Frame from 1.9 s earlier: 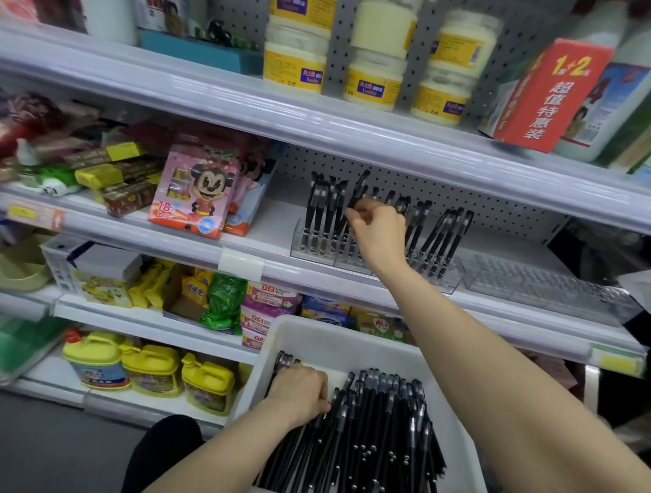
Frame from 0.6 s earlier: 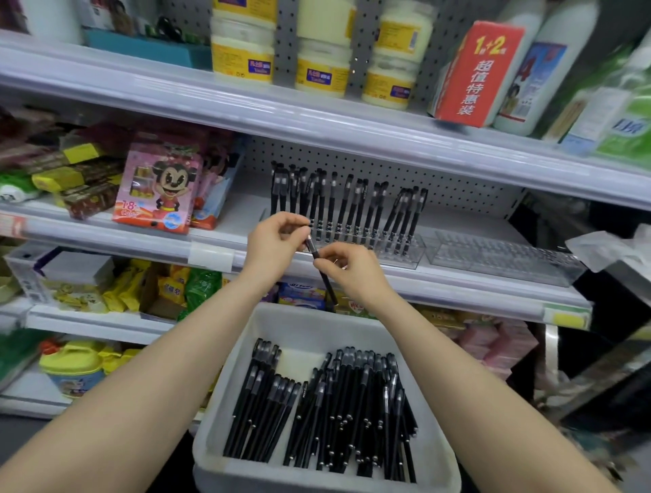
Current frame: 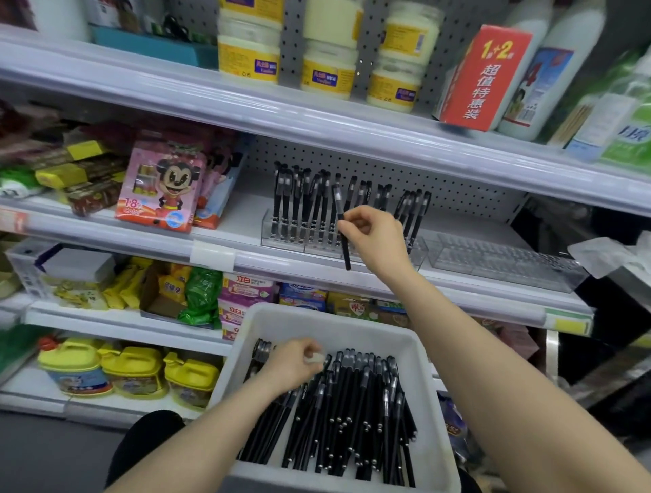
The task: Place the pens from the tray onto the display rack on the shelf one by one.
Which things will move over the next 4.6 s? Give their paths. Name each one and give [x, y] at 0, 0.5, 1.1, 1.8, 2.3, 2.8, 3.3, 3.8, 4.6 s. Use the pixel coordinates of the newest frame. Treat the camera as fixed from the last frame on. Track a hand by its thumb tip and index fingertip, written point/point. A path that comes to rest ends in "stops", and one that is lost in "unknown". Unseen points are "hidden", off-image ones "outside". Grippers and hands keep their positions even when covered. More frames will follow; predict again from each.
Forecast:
black gel pen: [342, 228] [333, 193] [321, 205] hidden hidden hidden hidden hidden hidden
black gel pen: hidden hidden [310, 386] [303, 348] [320, 286] [347, 236] [340, 191] [332, 202] [331, 203]
left hand: [323, 364]/[321, 350] [317, 376]/[317, 366] [312, 378]/[313, 359] [312, 314]/[314, 303] [315, 250]/[315, 235] [303, 382]/[300, 366] [303, 370]/[304, 367] stops
right hand: [340, 220]/[341, 222] [336, 186]/[336, 186] [323, 200]/[325, 203] [339, 236]/[334, 240] [315, 280]/[318, 281] [345, 223]/[347, 223] [339, 185]/[343, 184] [332, 200]/[334, 202] [334, 202]/[334, 206]

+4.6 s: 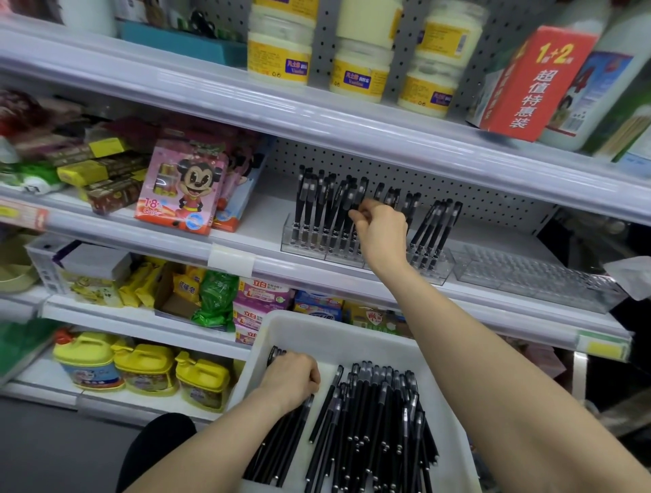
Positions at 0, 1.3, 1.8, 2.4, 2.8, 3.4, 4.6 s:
black gel pen: hidden [347, 290] [383, 236] [370, 213] [365, 218] hidden hidden
black gel pen: hidden hidden hidden hidden hidden [335, 311] [389, 204]
left hand: [315, 382]/[318, 381] [335, 247]/[343, 237] [331, 347]/[332, 340] [305, 391]/[307, 387] [315, 379]/[318, 378] [329, 267]/[332, 262] [305, 250]/[287, 217]
right hand: [358, 210]/[358, 213] [343, 286]/[342, 291] [380, 232]/[379, 234] [365, 211]/[369, 210] [361, 221]/[363, 222] [337, 295]/[338, 304] [387, 200]/[391, 197]

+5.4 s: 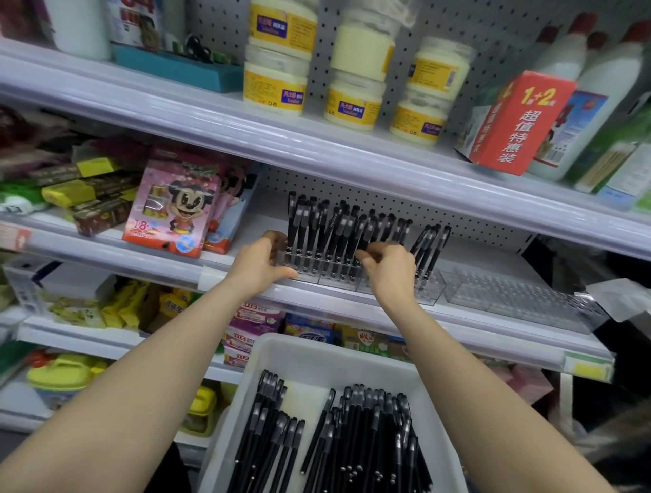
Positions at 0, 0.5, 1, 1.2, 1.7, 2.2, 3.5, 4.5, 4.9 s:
black gel pen: hidden hidden hidden hidden [343, 402] [412, 237] [380, 243] hidden hidden
right hand: [363, 248]/[366, 249] [347, 286]/[351, 296] [347, 398]/[362, 391] [350, 399]/[360, 395] [338, 378]/[345, 383] [428, 227]/[432, 232] [379, 241]/[380, 240] [319, 409]/[339, 416] [355, 307]/[361, 316]

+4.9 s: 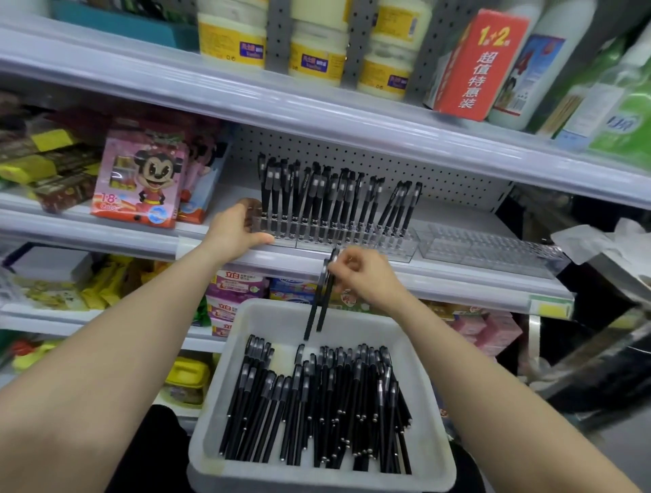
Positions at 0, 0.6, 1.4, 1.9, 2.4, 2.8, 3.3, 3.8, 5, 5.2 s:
black gel pen: [328, 292] [356, 239] [393, 199] [369, 207] [366, 210] [373, 209] [373, 209] [373, 209] hidden hidden
black gel pen: [316, 301] [343, 244] [283, 351] [283, 351] [283, 351] [283, 351] [282, 351] [313, 284] [373, 208] [371, 209]
right hand: [332, 264]/[338, 272] [372, 210]/[375, 220] [417, 186]/[412, 191] [374, 190]/[373, 190] [367, 193]/[368, 195] [337, 245]/[339, 252] [302, 343]/[299, 341] [314, 292]/[313, 288] [369, 215]/[372, 222] [367, 217]/[372, 224]

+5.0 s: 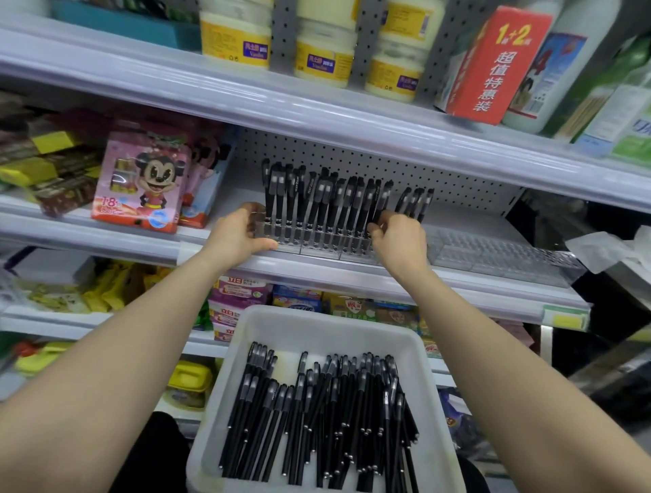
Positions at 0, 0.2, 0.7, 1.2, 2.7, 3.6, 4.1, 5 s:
black gel pen: hidden hidden hidden hidden [416, 208] [392, 216] hidden hidden
right hand: [376, 221]/[379, 228] [374, 223]/[378, 230] [353, 262]/[353, 260] [268, 358]/[286, 375] [429, 198]/[428, 204] [387, 214]/[390, 220] [339, 277]/[338, 275] [301, 339]/[309, 341]

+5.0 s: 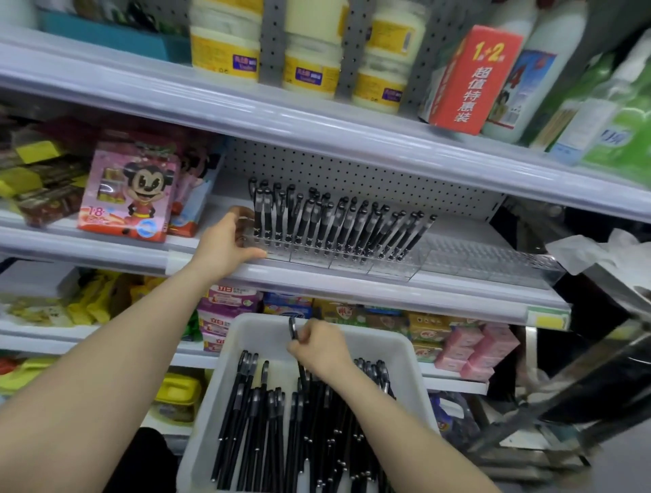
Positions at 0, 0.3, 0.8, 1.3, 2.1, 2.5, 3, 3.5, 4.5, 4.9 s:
black gel pen: [299, 356] [355, 277] [412, 224] [394, 229] hidden hidden hidden hidden hidden hidden
black gel pen: hidden hidden hidden hidden hidden hidden [310, 403] [315, 361] [408, 224] [397, 232]
right hand: [293, 346]/[301, 347] [352, 269]/[358, 267] [420, 218]/[427, 218] [399, 222]/[403, 223] [380, 252]/[387, 240] [307, 354]/[317, 362] [310, 381]/[328, 386] [311, 344]/[321, 353] [415, 218]/[417, 214] [402, 226]/[402, 235]

